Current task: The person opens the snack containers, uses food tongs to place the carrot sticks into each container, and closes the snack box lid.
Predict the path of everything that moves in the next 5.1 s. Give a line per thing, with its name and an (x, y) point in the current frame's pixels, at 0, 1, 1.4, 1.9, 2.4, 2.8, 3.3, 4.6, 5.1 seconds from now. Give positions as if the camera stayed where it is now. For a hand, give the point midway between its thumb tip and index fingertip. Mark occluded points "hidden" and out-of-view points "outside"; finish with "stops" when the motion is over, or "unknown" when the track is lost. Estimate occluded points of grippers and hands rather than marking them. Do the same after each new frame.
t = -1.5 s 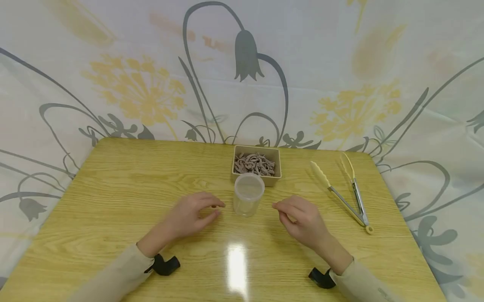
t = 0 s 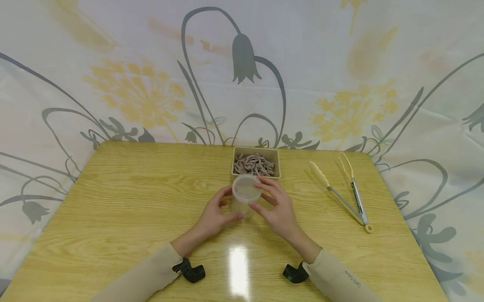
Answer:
clear plastic jar: (245, 200) (236, 204) (240, 206) (240, 207) (236, 209) (235, 210) (237, 206) (236, 209) (233, 212)
clear round jar lid: (247, 188) (252, 200) (258, 205) (256, 205) (254, 207) (254, 209) (254, 205) (255, 208) (255, 211)
left hand: (242, 200) (238, 205) (243, 208) (243, 209) (242, 211) stops
right hand: (254, 195) (260, 193) (257, 192) (253, 194) (250, 197) (249, 202) (253, 193) (252, 198) (250, 208)

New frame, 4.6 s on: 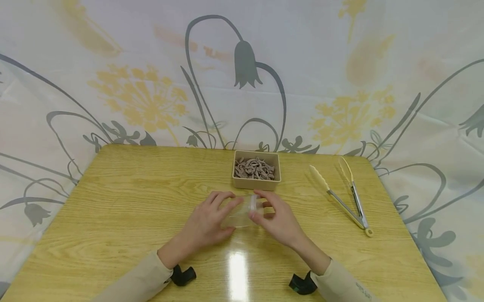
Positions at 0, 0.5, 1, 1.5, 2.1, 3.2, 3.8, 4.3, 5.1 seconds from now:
clear plastic jar: (237, 211) (234, 214) (231, 211) (232, 204) (237, 201) (240, 204) stops
clear round jar lid: (256, 211) (255, 214) (261, 213) (273, 210) (281, 210) (277, 213) stops
left hand: (242, 213) (240, 214) (235, 210) (233, 204) (237, 202) (240, 203) (243, 204) (245, 198) (250, 196)
right hand: (253, 201) (251, 211) (257, 211) (271, 207) (279, 207) (273, 210) (272, 210) (284, 198) (339, 178)

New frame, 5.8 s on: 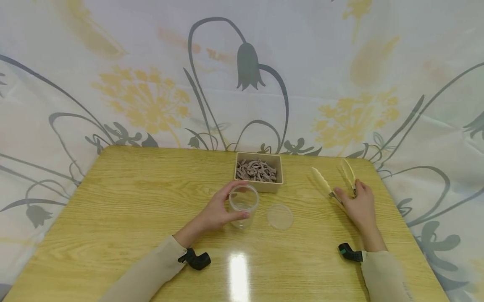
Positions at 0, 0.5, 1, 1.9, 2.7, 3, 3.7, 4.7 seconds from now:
yellow-tipped metal tongs: (347, 197) (345, 197) (343, 198) (342, 197) (339, 194) (338, 191) (315, 176) (295, 168)
right hand: (348, 183) (343, 186) (339, 186) (340, 184) (335, 185) (332, 181) (304, 168) (281, 166)

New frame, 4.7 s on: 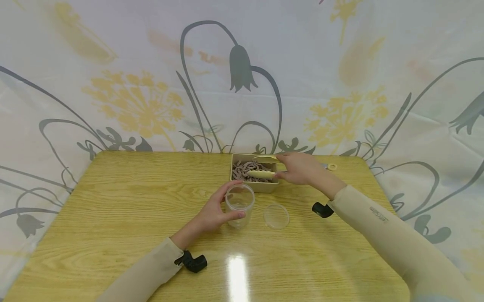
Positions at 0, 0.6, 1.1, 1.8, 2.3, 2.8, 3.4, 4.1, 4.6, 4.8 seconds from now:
yellow-tipped metal tongs: (290, 167) (291, 169) (294, 167) (295, 158) (292, 163) (286, 181) (285, 188) (285, 186) (291, 171) (291, 169)
small bunch of purple snack sticks: hidden (254, 170) (256, 170) (255, 159) (245, 165) (239, 186) (241, 193) (239, 210) stops
right hand: (276, 166) (277, 170) (280, 166) (281, 156) (278, 161) (273, 180) (271, 187) (272, 185) (279, 168) (279, 166)

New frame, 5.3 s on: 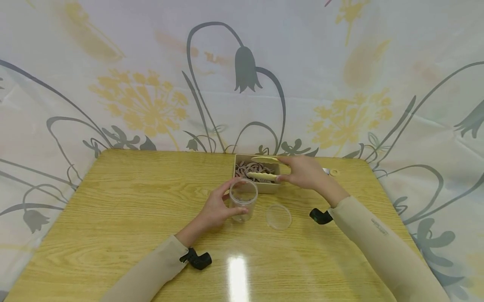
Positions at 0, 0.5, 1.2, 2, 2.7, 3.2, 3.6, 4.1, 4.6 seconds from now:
yellow-tipped metal tongs: (291, 169) (290, 167) (290, 169) (298, 166) (302, 164) (301, 182) (299, 186) (299, 186) (301, 181)
small bunch of purple snack sticks: hidden hidden (251, 170) (256, 161) (254, 156) (249, 180) (245, 185) (245, 187) (243, 204)
right hand: (278, 168) (274, 169) (275, 170) (284, 165) (290, 163) (287, 183) (284, 186) (283, 187) (286, 183)

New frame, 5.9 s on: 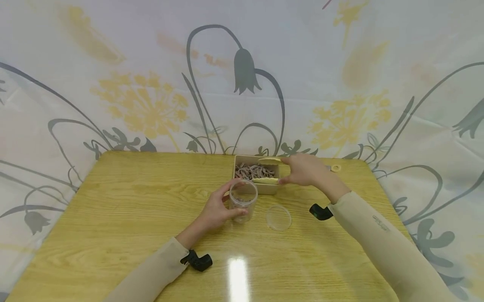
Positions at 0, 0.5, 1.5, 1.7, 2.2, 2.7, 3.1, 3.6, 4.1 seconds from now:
small bunch of purple snack sticks: hidden hidden hidden hidden (253, 169) (254, 163) (254, 158) (251, 151) (247, 146)
right hand: (281, 171) (277, 170) (277, 171) (276, 171) (276, 171) (282, 167) (285, 164) (283, 162) (284, 160)

